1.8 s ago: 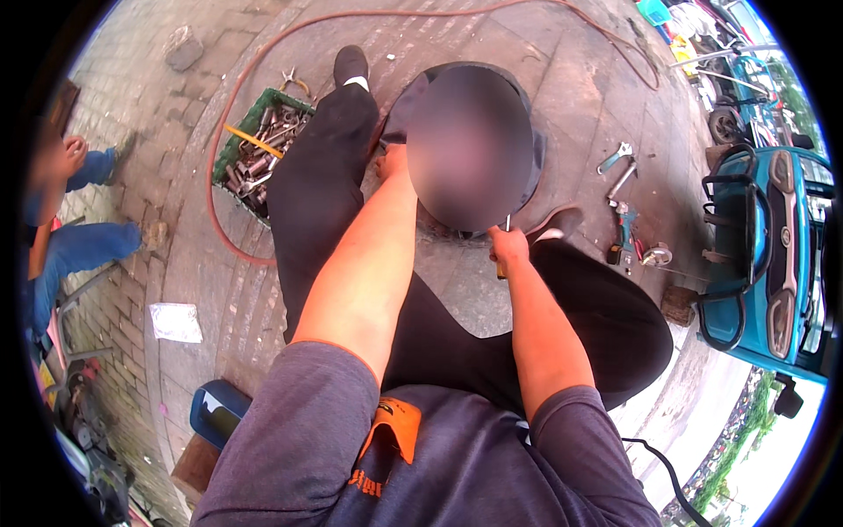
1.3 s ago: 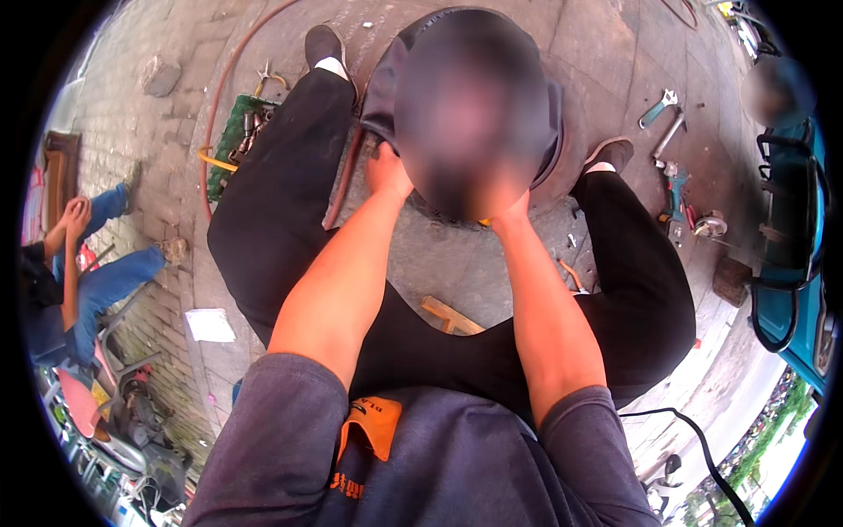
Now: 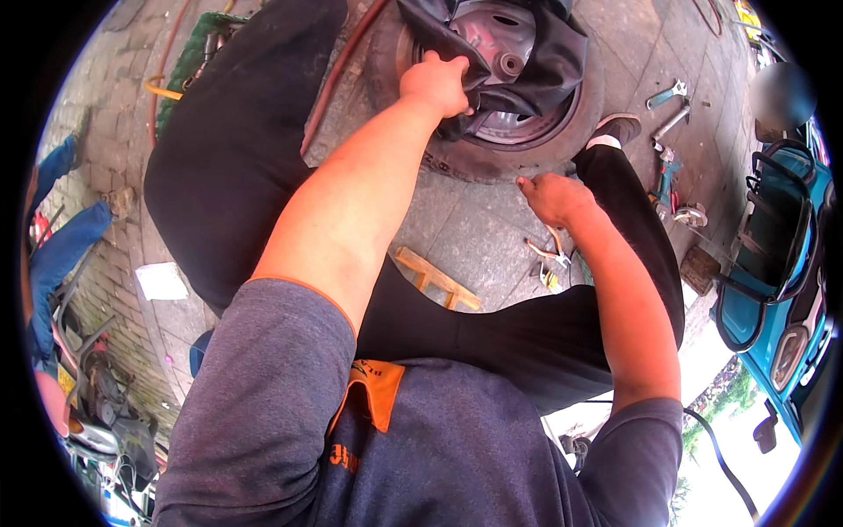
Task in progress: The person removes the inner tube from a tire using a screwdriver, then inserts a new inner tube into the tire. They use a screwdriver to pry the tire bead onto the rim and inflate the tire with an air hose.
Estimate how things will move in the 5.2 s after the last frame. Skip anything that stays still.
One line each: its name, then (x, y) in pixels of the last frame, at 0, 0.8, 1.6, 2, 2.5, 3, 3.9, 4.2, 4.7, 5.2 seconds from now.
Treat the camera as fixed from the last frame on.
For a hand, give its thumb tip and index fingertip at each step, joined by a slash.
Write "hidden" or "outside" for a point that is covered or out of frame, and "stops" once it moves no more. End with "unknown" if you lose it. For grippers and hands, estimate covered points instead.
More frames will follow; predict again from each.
yellow-handled screwdriver: hidden (524, 91) (562, 174) (539, 103) (537, 122) (516, 183) (565, 162) (562, 157) (536, 115) (568, 170)
right hand: (523, 178)/(538, 196) (509, 111)/(514, 113) (525, 166)/(524, 163) (528, 126)/(527, 128) (499, 151)/(514, 144) (474, 220)/(483, 204) (525, 158)/(517, 149) (519, 153)/(515, 150) (504, 147)/(512, 145) (513, 164)/(521, 163)

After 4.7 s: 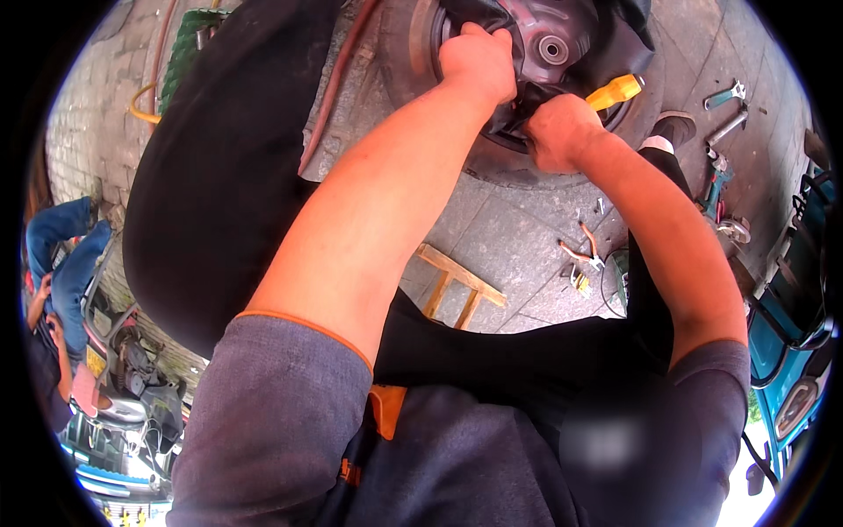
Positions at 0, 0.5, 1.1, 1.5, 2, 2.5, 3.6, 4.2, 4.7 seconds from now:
wheel with black tire and silver rim: (524, 63) (524, 63) (524, 63) (524, 63) (540, 64) (541, 79) (550, 82) (549, 73) (556, 65)
yellow-handled screwdriver: (580, 108) (611, 178) (514, 250) stops
left hand: (504, 88)/(493, 44) (502, 100)/(491, 44) (472, 128)/(448, 92) (477, 178)/(510, 137) (483, 172)/(504, 122) (484, 193)/(502, 145) (301, 4)/outside (457, 52)/outside (447, 26)/outside
right hand: (540, 148)/(550, 144) (548, 170)/(559, 167) (506, 218)/(513, 208) (529, 129)/(539, 88) (529, 192)/(537, 139) (520, 189)/(523, 157) (510, 102)/(520, 97) (504, 51)/(490, 69) (489, 33)/(479, 30)

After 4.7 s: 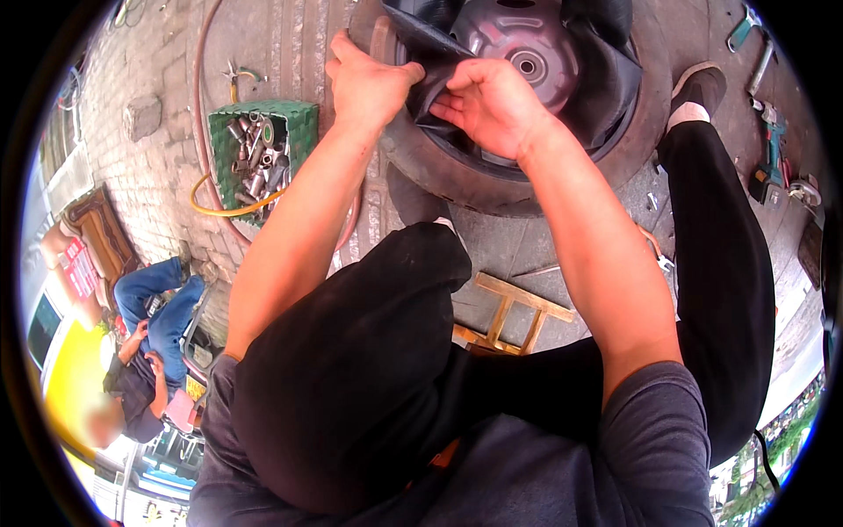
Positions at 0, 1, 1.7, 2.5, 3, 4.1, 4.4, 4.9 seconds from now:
wheel with black tire and silver rim: (516, 76) (505, 83) (522, 79) (495, 67) (500, 75) stops
black rubber inner tube: (524, 63) (531, 71) (557, 45) (562, 53) (570, 45) (561, 34) (562, 33) (580, 49)
left hand: (417, 72)/(337, 37) (421, 70)/(357, 34) (487, 210)/(519, 158) (457, 192)/(479, 152) (455, 187)/(472, 155) (456, 198)/(475, 161) (463, 198)/(487, 153) (475, 195)/(497, 157)
right hand: (446, 68)/(436, 70) (402, 135)/(417, 133) (617, 92)/(590, 68) (530, 158)/(528, 107) (527, 207)/(537, 166) (495, 196)/(512, 169) (495, 61)/(491, 38) (518, 34)/(479, 13)

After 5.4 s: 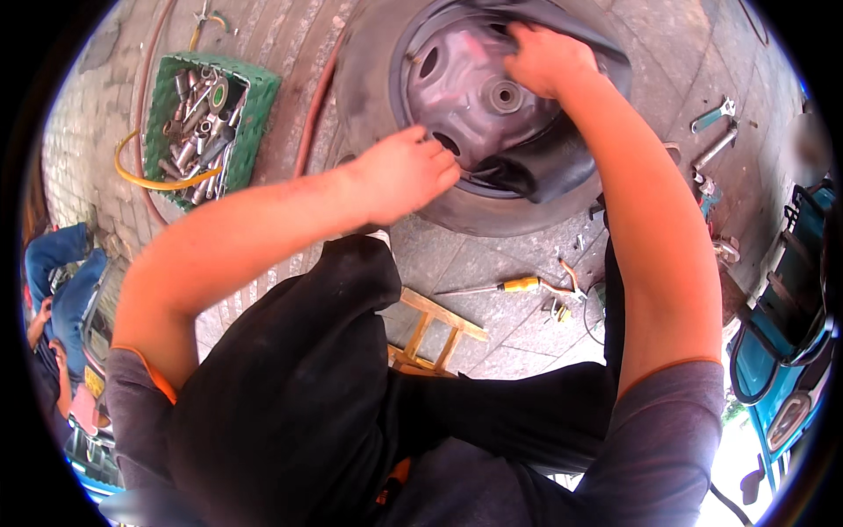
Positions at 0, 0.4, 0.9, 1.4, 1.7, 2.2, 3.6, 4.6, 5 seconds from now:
wheel with black tire and silver rim: (489, 97) (524, 92) (518, 93) (520, 102) (517, 109) (519, 114) (516, 112) (504, 77) (504, 90)
black rubber inner tube: (569, 121) (548, 155) (562, 143) (593, 140) (598, 146) (600, 137) (589, 150) (563, 132) (577, 129)
left hand: (419, 187)/(442, 170) (390, 139)/(443, 111) (443, 195)/(471, 163) (441, 206)/(480, 150) (430, 220)/(449, 165) (430, 223)/(452, 170) (436, 222)/(476, 181) (434, 188)/(464, 146) (436, 205)/(466, 143)
right hand: (514, 58)/(518, 29) (564, 146)/(570, 117) (487, 220)/(517, 139) (502, 241)/(512, 201) (500, 244)/(508, 195) (493, 232)/(514, 215) (594, 225)/(577, 179) (490, 217)/(508, 160) (495, 225)/(511, 181)

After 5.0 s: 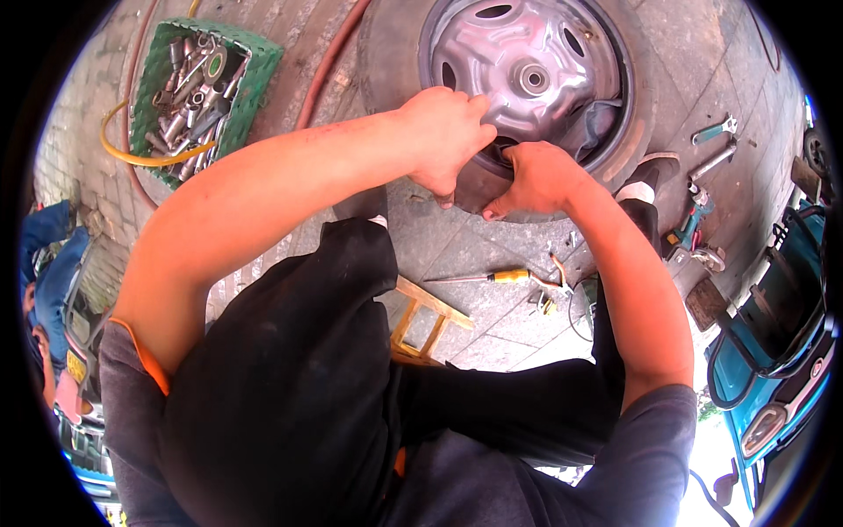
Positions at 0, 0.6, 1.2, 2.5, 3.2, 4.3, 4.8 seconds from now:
wheel with black tire and silver rim: (518, 82) (515, 81) (512, 86) (514, 104) (513, 110) (511, 110) (515, 91)
left hand: (438, 193)/(473, 132) (412, 188)/(454, 141) (418, 195)/(449, 150) (434, 199)/(462, 175) (433, 212)/(459, 183) (390, 166)/(434, 148) (406, 177)/(442, 145)
right hand: (496, 218)/(514, 173) (487, 205)/(500, 153) (474, 198)/(494, 181) (512, 234)/(527, 200) (538, 202)/(541, 193) (460, 187)/(461, 192) (453, 159)/(456, 168)

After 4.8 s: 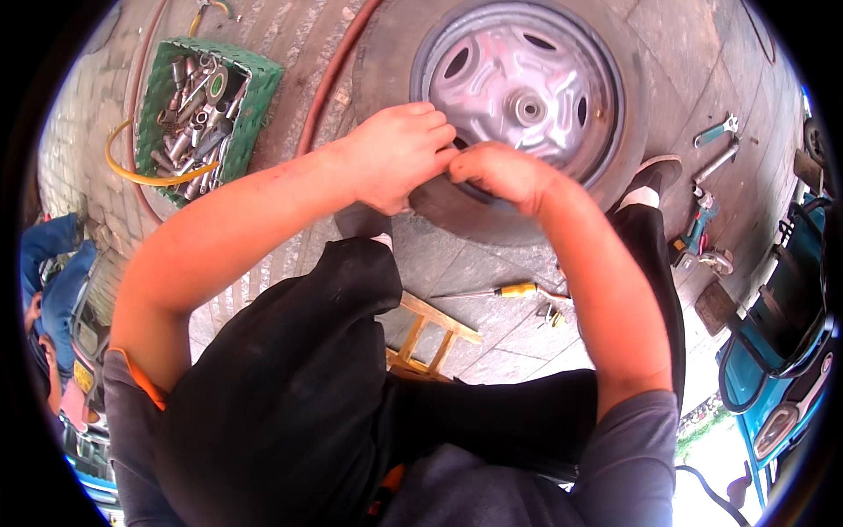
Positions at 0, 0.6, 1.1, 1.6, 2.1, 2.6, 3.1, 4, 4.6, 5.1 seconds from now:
wheel with black tire and silver rim: (514, 105) (523, 65) (519, 67) (517, 77) (521, 109) stops
yellow-handled screwdriver: (493, 291) (493, 291) (493, 291) (493, 291) (493, 291) (493, 291) (491, 299) (522, 134) (460, 210) (437, 241)
left hand: (408, 195)/(443, 162) (426, 174)/(471, 139) (411, 142)/(440, 103) (428, 166)/(425, 120) (469, 236)/(459, 194) (452, 41)/outside (444, 74)/outside (439, 74)/outside (430, 71)/outside (451, 79)/(453, 65)
right hand: (453, 176)/(457, 185) (494, 157)/(507, 165) (490, 163)/(488, 163) (459, 165)/(458, 162) (502, 215)/(513, 210) (497, 305)/(494, 294) (501, 303)/(493, 290) (538, 149)/(535, 135) (435, 199)/(439, 198) (444, 242)/(450, 229)

